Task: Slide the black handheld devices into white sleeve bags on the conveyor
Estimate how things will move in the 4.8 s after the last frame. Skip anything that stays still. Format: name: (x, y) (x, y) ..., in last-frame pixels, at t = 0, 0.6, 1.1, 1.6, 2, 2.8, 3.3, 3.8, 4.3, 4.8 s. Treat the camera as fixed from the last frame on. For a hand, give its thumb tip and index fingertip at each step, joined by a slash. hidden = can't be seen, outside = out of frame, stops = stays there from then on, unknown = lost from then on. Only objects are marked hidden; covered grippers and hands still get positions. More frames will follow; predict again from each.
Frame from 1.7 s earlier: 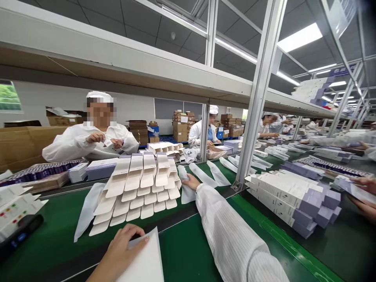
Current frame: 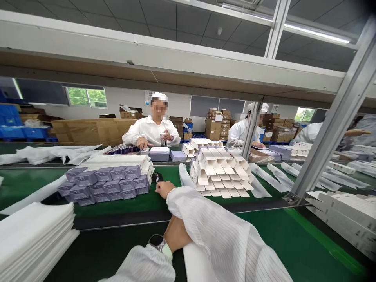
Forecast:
black handheld device: (156, 178) (213, 184) (209, 188) hidden hidden hidden hidden hidden hidden hidden
white sleeve bag: (197, 265) (210, 261) (218, 256) (238, 248) (259, 226) (221, 182) (283, 185) stops
white sleeve bag: hidden hidden hidden (226, 255) (226, 255) (226, 255) (209, 257) (216, 275) (210, 261) (204, 235)
left hand: (201, 223)/(199, 212) (205, 225)/(199, 231) (203, 213)/(199, 218) (209, 186)/(205, 194) (204, 172)/(201, 179) unknown
right hand: (152, 193)/(157, 190) (210, 179)/(212, 166) (204, 182)/(204, 172) (219, 173)/(205, 187) (222, 206)/(200, 187) (215, 182)/(218, 179) (213, 199)/(209, 197) (211, 202)/(207, 199) stops

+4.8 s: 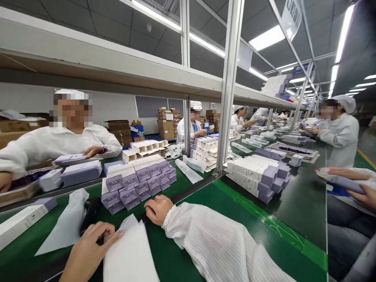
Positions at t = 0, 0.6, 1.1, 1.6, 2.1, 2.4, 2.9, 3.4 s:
black handheld device: (90, 215) (99, 214) (115, 205) (130, 196) hidden hidden hidden hidden
white sleeve bag: (130, 252) outside (120, 273) outside outside outside (57, 259) hidden
left hand: (123, 235)/(115, 239) (124, 235)/(127, 233) (119, 239)/(121, 240) (119, 234)/(118, 238) (110, 207)/(108, 217) (102, 206)/(98, 222) (53, 188)/(55, 187) (129, 219)/(129, 213)
right hand: (148, 210)/(144, 209) (106, 204)/(102, 203) unknown

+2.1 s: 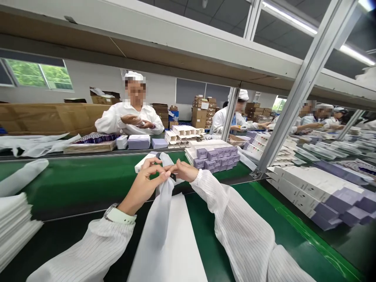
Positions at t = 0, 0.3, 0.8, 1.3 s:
white sleeve bag: (159, 219) (164, 229) (151, 194) hidden
left hand: (169, 170)/(165, 177) (168, 168)/(162, 178) (142, 144)/(142, 144) (173, 184)/(172, 180)
right hand: (175, 158)/(168, 173) (178, 163)/(163, 178) (154, 201)/(145, 192) unknown

